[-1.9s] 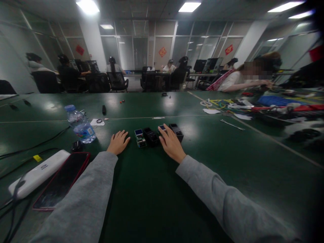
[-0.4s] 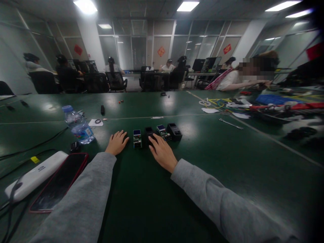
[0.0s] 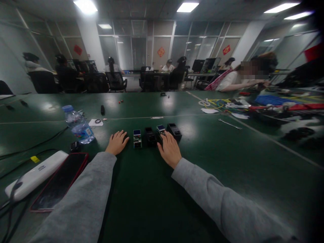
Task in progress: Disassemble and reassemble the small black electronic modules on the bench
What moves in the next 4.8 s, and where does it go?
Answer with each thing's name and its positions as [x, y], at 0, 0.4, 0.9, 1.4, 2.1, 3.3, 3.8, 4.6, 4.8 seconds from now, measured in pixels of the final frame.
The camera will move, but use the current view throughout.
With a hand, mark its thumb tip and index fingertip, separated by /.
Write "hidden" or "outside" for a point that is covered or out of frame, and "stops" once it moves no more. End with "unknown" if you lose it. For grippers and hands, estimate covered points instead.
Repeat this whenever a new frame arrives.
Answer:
right hand: [159, 142]/[161, 135] [156, 145]/[156, 135] [146, 157]/[142, 148] [146, 156]/[142, 144] [151, 148]/[153, 136] [174, 136]/[175, 130] [173, 136]/[174, 130] stops

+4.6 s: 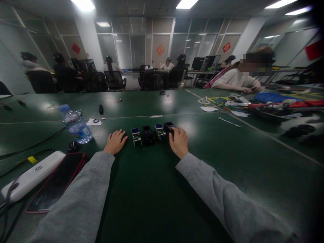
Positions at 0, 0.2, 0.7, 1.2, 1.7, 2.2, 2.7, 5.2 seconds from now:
right hand: [171, 134]/[173, 128] [171, 134]/[170, 127] [170, 135]/[168, 129] [173, 133]/[173, 127] [172, 135]/[174, 128] [172, 135]/[174, 128] [177, 130]/[177, 128] [238, 147]/[250, 132]

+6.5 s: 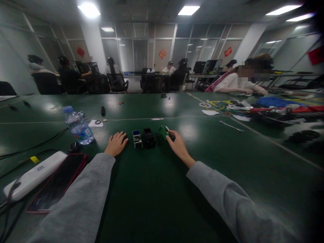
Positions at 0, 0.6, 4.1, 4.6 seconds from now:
green circuit board with small screen: [167, 132] [169, 131] hidden [133, 184]
right hand: [168, 136]/[168, 132] [170, 132]/[179, 125] unknown

